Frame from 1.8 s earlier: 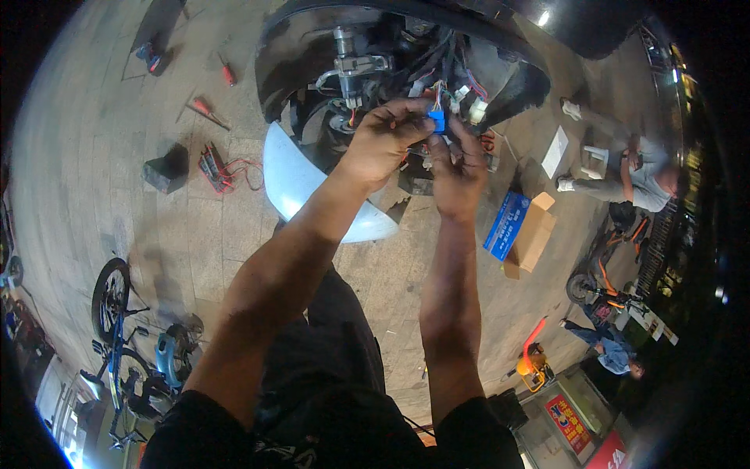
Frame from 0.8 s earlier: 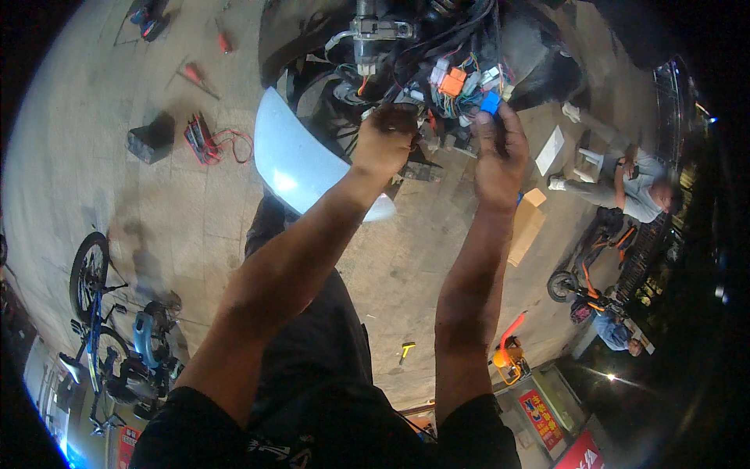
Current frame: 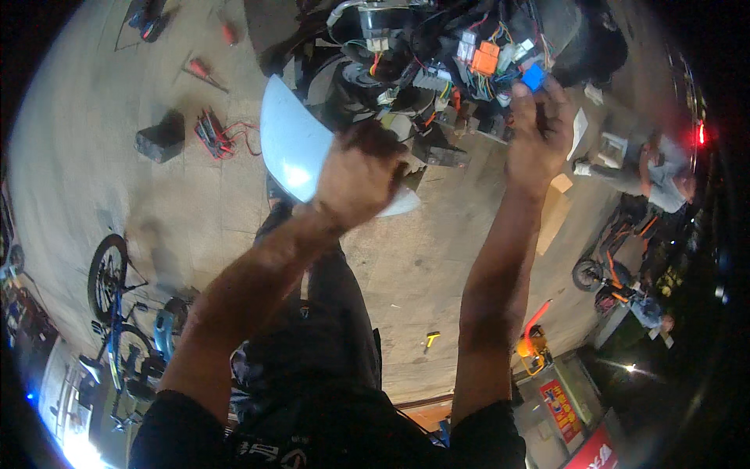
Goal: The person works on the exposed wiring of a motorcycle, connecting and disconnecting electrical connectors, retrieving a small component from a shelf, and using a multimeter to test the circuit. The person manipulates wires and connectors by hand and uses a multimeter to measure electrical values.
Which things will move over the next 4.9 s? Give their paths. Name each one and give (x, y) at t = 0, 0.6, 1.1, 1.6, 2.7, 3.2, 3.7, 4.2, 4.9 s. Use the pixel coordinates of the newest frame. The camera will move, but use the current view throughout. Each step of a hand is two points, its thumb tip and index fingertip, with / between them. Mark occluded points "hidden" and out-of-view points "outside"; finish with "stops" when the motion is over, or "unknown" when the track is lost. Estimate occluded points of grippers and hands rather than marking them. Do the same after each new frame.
blue wiring connector: (533, 77) (531, 76) (516, 79) stops
left hand: (393, 168)/(394, 151) (386, 120)/(394, 95) (376, 134)/(392, 113) (377, 124)/(382, 105) (377, 175)/(384, 144) (382, 131)/(391, 109) (377, 115)/(386, 102) (379, 116)/(381, 103) (372, 118)/(370, 110)
right hand: (518, 88)/(536, 77) (524, 87)/(535, 84) (401, 103)/(406, 97) (413, 100)/(408, 89) (415, 122)/(409, 106) (424, 120)/(418, 105) (428, 122)/(428, 106) (413, 115)/(409, 101) (397, 132)/(392, 117)

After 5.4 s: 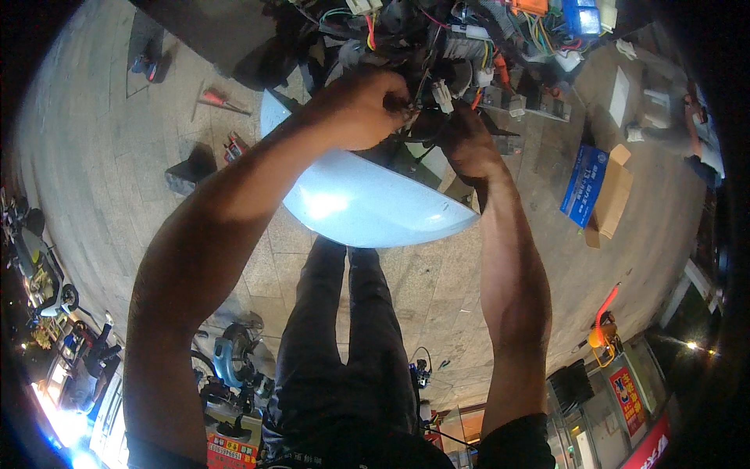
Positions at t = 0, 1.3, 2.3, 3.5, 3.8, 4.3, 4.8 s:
small black relay with white plug: hidden hidden hidden (578, 96) (573, 91) (596, 95) (556, 88)
small white wiring connector: hidden hidden hidden (580, 68) (574, 64) (588, 67) (560, 67)
left hand: (406, 117)/(399, 103) (406, 114)/(400, 95) (468, 55)/(453, 25) (475, 23)/(475, 26) (474, 21)/(469, 20) (477, 18)/(465, 17) (523, 107)/(529, 82)
right hand: (429, 143)/(431, 101) (479, 111)/(484, 89) (497, 98)/(498, 81) (567, 128)/(557, 87) (559, 118)/(557, 89) (594, 96)/(611, 93) (558, 80)/(545, 75)

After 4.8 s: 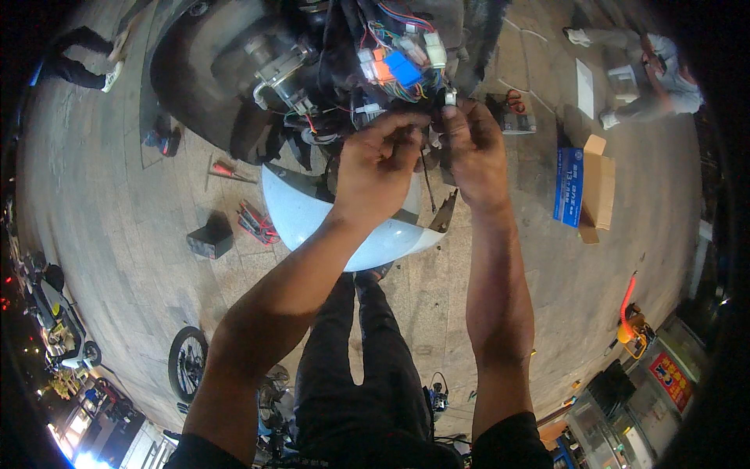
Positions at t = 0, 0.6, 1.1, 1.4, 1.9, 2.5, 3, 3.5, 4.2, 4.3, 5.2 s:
small black relay with white plug: (451, 115) (474, 106) (442, 42) hidden hidden hidden (455, 132) (463, 130) (445, 153) (442, 152) (435, 156)
small white wiring connector: (450, 97) (453, 97) hidden hidden hidden hidden (434, 124) (455, 116) (438, 139) (436, 138) (428, 141)
left hand: (418, 141)/(422, 121) (441, 124)/(428, 88) (424, 132)/(427, 94) (409, 129)/(406, 94) (400, 109)/(393, 87) (417, 120)/(414, 101) (406, 163)/(409, 111) (424, 138)/(424, 101) (427, 130)/(438, 115) (427, 126)/(438, 111) (420, 132)/(432, 123)
right hand: (448, 109)/(442, 108) (465, 114)/(464, 93) (437, 62)/(441, 32) (431, 67)/(444, 27) (419, 53)/(419, 41) (431, 46)/(435, 25) (434, 142)/(442, 119) (467, 123)/(448, 117) (441, 127)/(433, 135) (443, 122)/(431, 127) (427, 130)/(420, 130)

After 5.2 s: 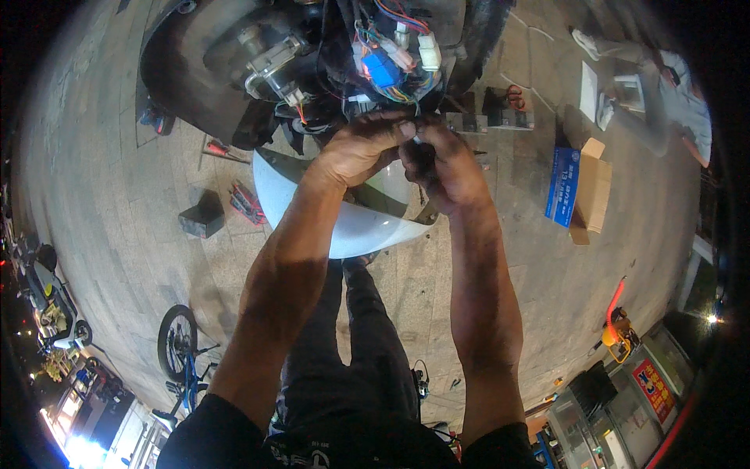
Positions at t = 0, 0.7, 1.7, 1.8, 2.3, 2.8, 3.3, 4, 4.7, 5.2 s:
small black relay with white plug: (423, 151) (421, 145) (417, 141) (419, 140) (416, 147) (440, 149) (429, 147) hidden hidden (457, 158)
small white wiring connector: (417, 136) (414, 131) (414, 126) (415, 127) (416, 133) (434, 137) hidden hidden hidden (398, 123)
left hand: (409, 127)/(423, 119) (403, 115)/(416, 114) (391, 115)/(423, 114) (393, 116)/(423, 116) (406, 123)/(421, 113) (420, 134)/(432, 117) (409, 149)/(417, 129) (409, 149)/(405, 131) (404, 144)/(403, 122) (385, 132)/(392, 113)
right hand: (417, 125)/(410, 125) (423, 119)/(409, 117) (420, 133)/(409, 129) (421, 134)/(410, 131) (421, 128)/(416, 127) (435, 124)/(425, 128) (425, 129)/(408, 124) (417, 132)/(409, 133) (417, 138)/(411, 129) (449, 159)/(445, 142)

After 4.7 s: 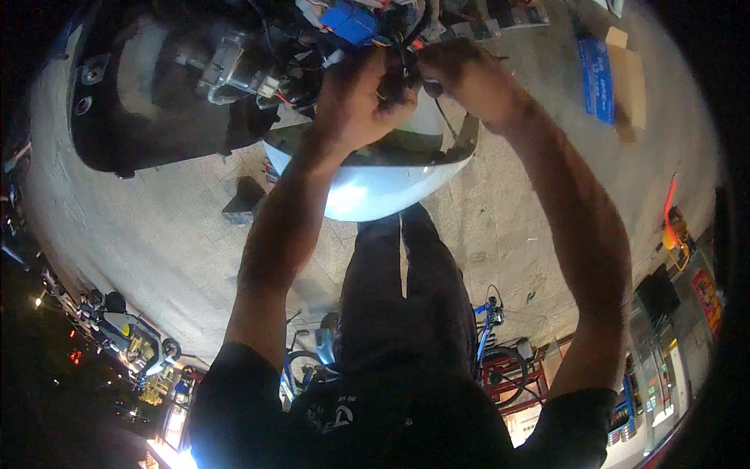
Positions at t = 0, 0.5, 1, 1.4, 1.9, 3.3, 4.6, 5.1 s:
small black relay with white plug: hidden (480, 86) (469, 106) (466, 120) (507, 179) (556, 371) (616, 379) (615, 385)
left hand: (414, 89)/(402, 65) (387, 81)/(388, 57) (369, 82)/(404, 65) (358, 79)/(403, 62) (378, 72)/(390, 63) (345, 7)/(370, 12) (643, 317)/(642, 310) (642, 297)/(643, 293)
right hand: (427, 76)/(416, 69) (471, 89)/(460, 70) (481, 109)/(456, 94) (481, 120)/(452, 103) (524, 188)/(500, 164) (555, 377)/(557, 367) (617, 377)/(616, 380) (616, 384)/(616, 385)

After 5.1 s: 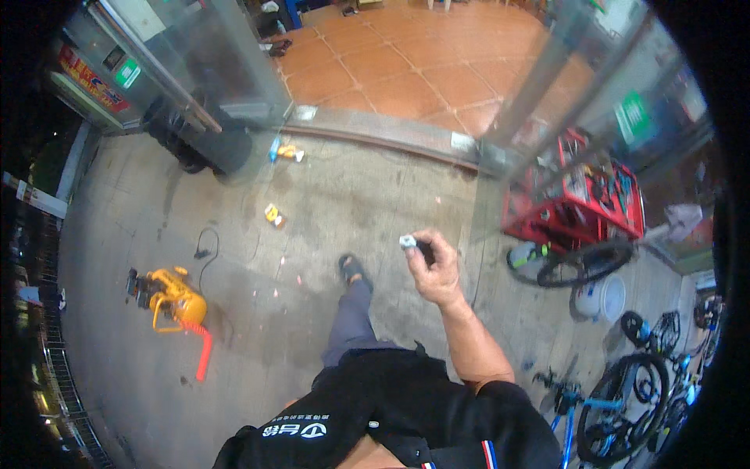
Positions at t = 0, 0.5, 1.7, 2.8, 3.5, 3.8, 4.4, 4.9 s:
small black relay with white plug: (415, 246) (383, 62) outside hidden hidden hidden hidden hidden
left hand: (303, 401)/(300, 400) (329, 79)/(332, 81) outside (226, 5)/(228, 6) stops
right hand: (409, 253)/(410, 245) (381, 63)/(383, 60) outside outside stops

